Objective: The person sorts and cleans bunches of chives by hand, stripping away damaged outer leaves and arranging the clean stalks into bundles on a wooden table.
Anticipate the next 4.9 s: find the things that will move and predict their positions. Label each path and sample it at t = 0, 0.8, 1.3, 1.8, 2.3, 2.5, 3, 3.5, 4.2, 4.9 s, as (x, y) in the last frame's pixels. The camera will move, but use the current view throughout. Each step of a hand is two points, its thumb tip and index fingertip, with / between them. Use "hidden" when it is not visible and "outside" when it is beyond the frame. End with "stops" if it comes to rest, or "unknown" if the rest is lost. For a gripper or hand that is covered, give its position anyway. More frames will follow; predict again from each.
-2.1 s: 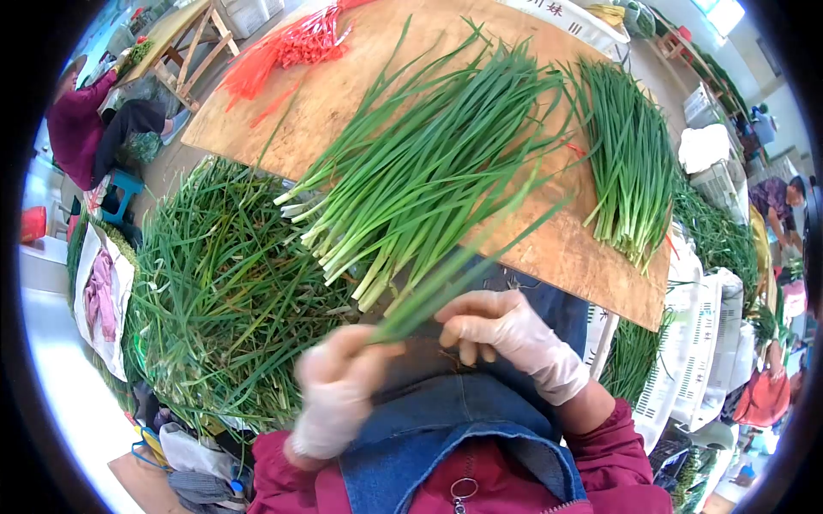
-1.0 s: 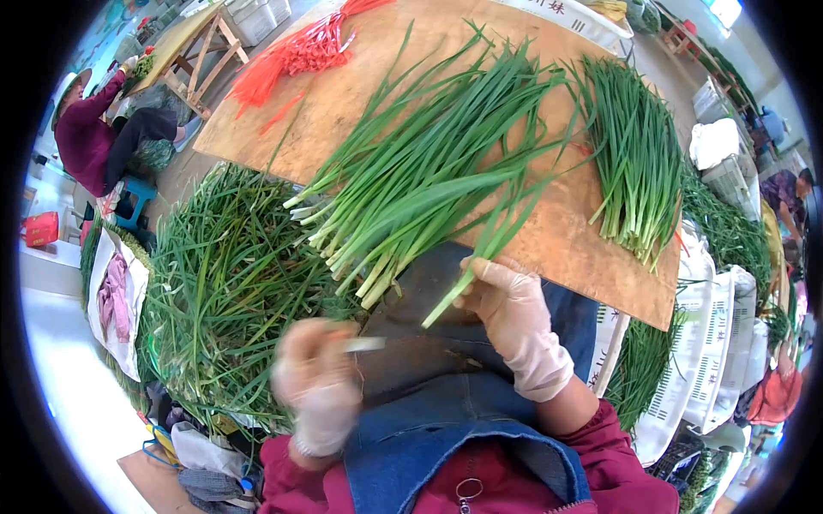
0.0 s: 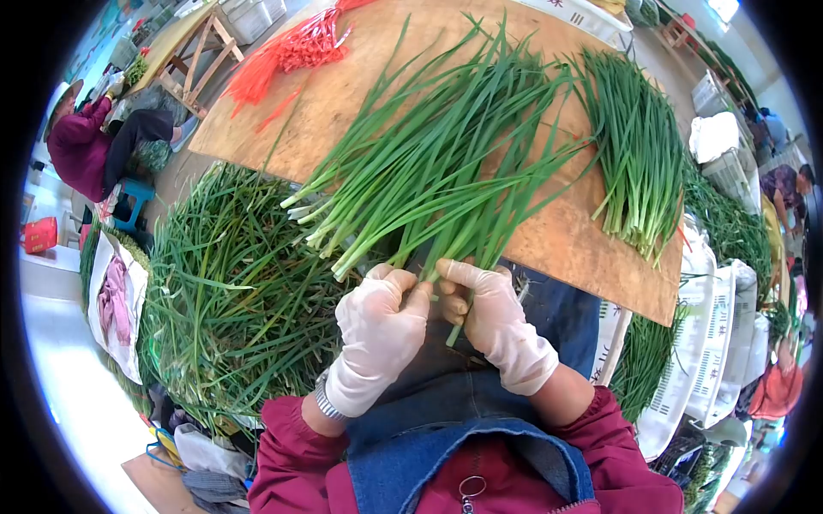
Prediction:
cleaned chive bunch: (486, 229) (492, 224) (487, 225) (480, 226) (492, 224) (498, 234) (501, 230) (486, 228) (483, 221) (477, 207)
left hand: (420, 287)/(411, 281) (379, 331)/(376, 302) (347, 352)/(342, 345) (423, 337)/(426, 319) (430, 332)/(438, 300) (434, 360)/(450, 331) (412, 276)/(419, 276) (422, 284)/(428, 289) (258, 363)/(247, 353) (441, 353)/(437, 322)
right hand: (443, 263)/(448, 272) (461, 255)/(466, 269) (462, 253)/(464, 263) (448, 264)/(450, 267) (461, 258)/(458, 259) (473, 269)/(460, 264) (473, 255)/(456, 249) (443, 272)/(443, 271) (458, 265)/(446, 260) (451, 262)/(446, 254)

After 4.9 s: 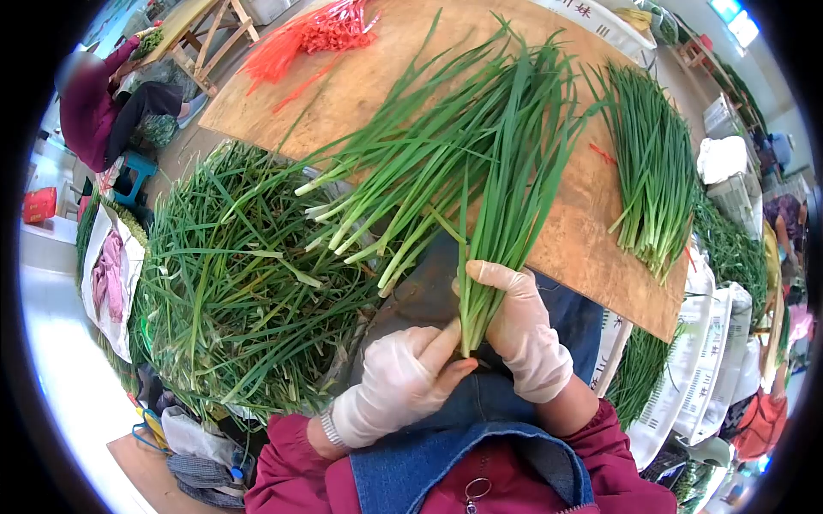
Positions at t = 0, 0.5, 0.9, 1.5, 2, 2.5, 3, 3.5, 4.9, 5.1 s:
cleaned chive bunch: (508, 212) (520, 212) (563, 217) (555, 207) (534, 206) (521, 204) (527, 207) (526, 201) (516, 193) (507, 190)
left hand: (459, 357)/(459, 325) (447, 234)/(454, 209) (113, 249)/(108, 234) (309, 252)/(305, 240) (386, 298)/(374, 276) (420, 309)/(428, 289) (216, 375)/(219, 371) (402, 265)/(392, 236) (353, 241)/(349, 221) (393, 286)/(395, 268)
right hand: (476, 265)/(470, 256) (491, 275)/(480, 265) (541, 276)/(521, 264) (532, 270)/(507, 258) (496, 254)/(479, 252) (469, 255)/(461, 253) (489, 258)/(477, 245) (481, 255)/(474, 241) (481, 252)/(473, 236) (468, 242)/(457, 235)

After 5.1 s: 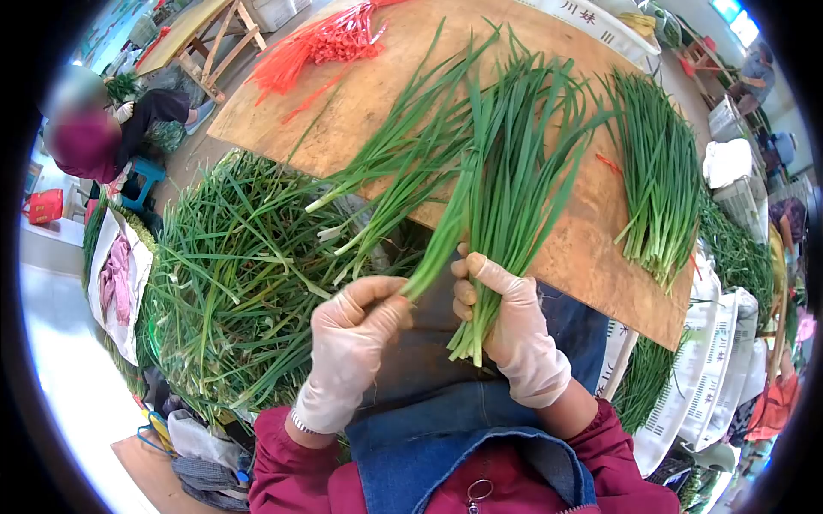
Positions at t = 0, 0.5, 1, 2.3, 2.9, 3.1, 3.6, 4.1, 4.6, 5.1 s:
cleaned chive bunch: (514, 206) (535, 201) (521, 208) (524, 214) (527, 214) (534, 213) (527, 214) (516, 203) (514, 208) (511, 211)
left hand: (402, 300)/(404, 282) (377, 332)/(379, 321) (392, 293)/(404, 301) (364, 321)/(371, 324) (446, 282)/(452, 246) (453, 255)/(459, 243) (319, 260)/(300, 234) (424, 276)/(427, 262) (447, 283)/(440, 268) (443, 317)/(438, 298)
right hand: (476, 257)/(465, 249) (502, 260)/(491, 261) (489, 269)/(482, 251) (476, 285)/(476, 267) (490, 289)/(484, 273) (499, 290)/(489, 274) (497, 290)/(482, 270) (481, 283)/(453, 259) (475, 278)/(460, 261) (477, 276)/(465, 259)

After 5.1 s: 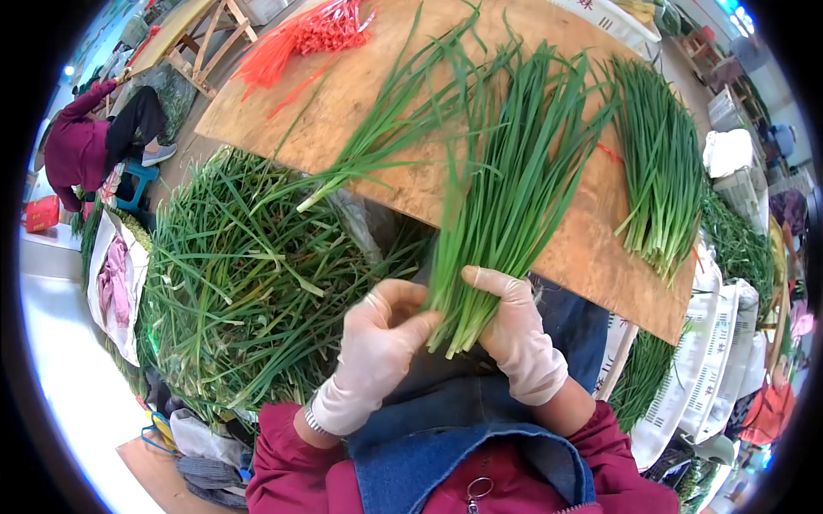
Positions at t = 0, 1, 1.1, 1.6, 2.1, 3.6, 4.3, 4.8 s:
cleaned chive bunch: (505, 203) (572, 167) (553, 168) (520, 190) (581, 184) (536, 185) (518, 205) (511, 197)
loose chive stalks: (379, 126) (379, 126) (379, 126) (379, 126) (395, 115) (444, 185) hidden hidden
single chive stalk: hidden (247, 171) (248, 185) (473, 220) hidden hidden hidden hidden
left hand: (435, 317)/(429, 296) (254, 200)/(262, 200) (259, 211)/(274, 215) (477, 256)/(454, 250) (333, 195)/(322, 188) (417, 267)/(420, 262) (429, 346)/(440, 337) (314, 317)/(323, 315)
right hand: (470, 272)/(458, 254) (586, 253)/(552, 233) (535, 244)/(510, 236) (495, 280)/(475, 262) (579, 271)/(547, 251) (488, 257)/(471, 256) (475, 267)/(460, 262) (472, 290)/(461, 276)

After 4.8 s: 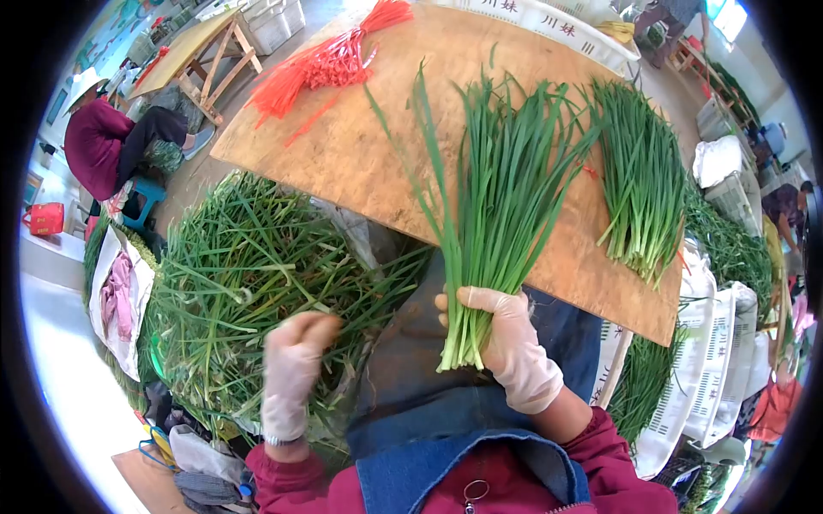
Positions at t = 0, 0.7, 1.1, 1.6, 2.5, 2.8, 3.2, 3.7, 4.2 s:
cleaned chive bunch: (495, 212) (447, 232) (449, 234) (550, 81) (659, 133) (639, 169) (639, 175) (630, 177) (631, 176)
left hand: (324, 320)/(332, 321) (459, 308)/(459, 302) (458, 309)/(461, 289) (571, 203)/(545, 124) (692, 151)/(671, 140) (670, 177)/(651, 178) (666, 180)/(649, 182) (595, 156)/(590, 143) (598, 178)/(597, 174)
right hand: (464, 293)/(455, 282) (413, 362)/(400, 341) (487, 286)/(478, 279) (574, 137)/(567, 95) (688, 116)/(676, 122) (661, 156)/(657, 171) (654, 166)/(676, 170) (626, 204)/(664, 175) (622, 202)/(661, 174)

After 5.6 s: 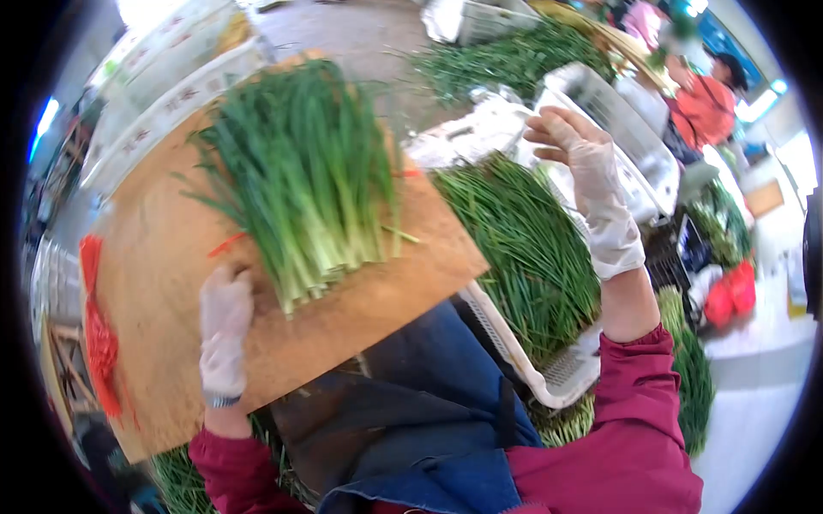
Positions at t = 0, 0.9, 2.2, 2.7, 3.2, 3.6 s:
untrimmed chive bunch: hidden (492, 293) (488, 292) (500, 289) (550, 276) (604, 170)
left hand: (244, 274)/(251, 267) (467, 356)/(473, 349) (465, 344)/(473, 344) (466, 345)/(473, 347) (541, 351)/(530, 355) (629, 355)/(595, 264)
right hand: (550, 115)/(538, 112) (530, 338)/(540, 343) (513, 352)/(512, 350) (521, 354)/(523, 347) (579, 344)/(568, 331) (615, 359)/(599, 291)

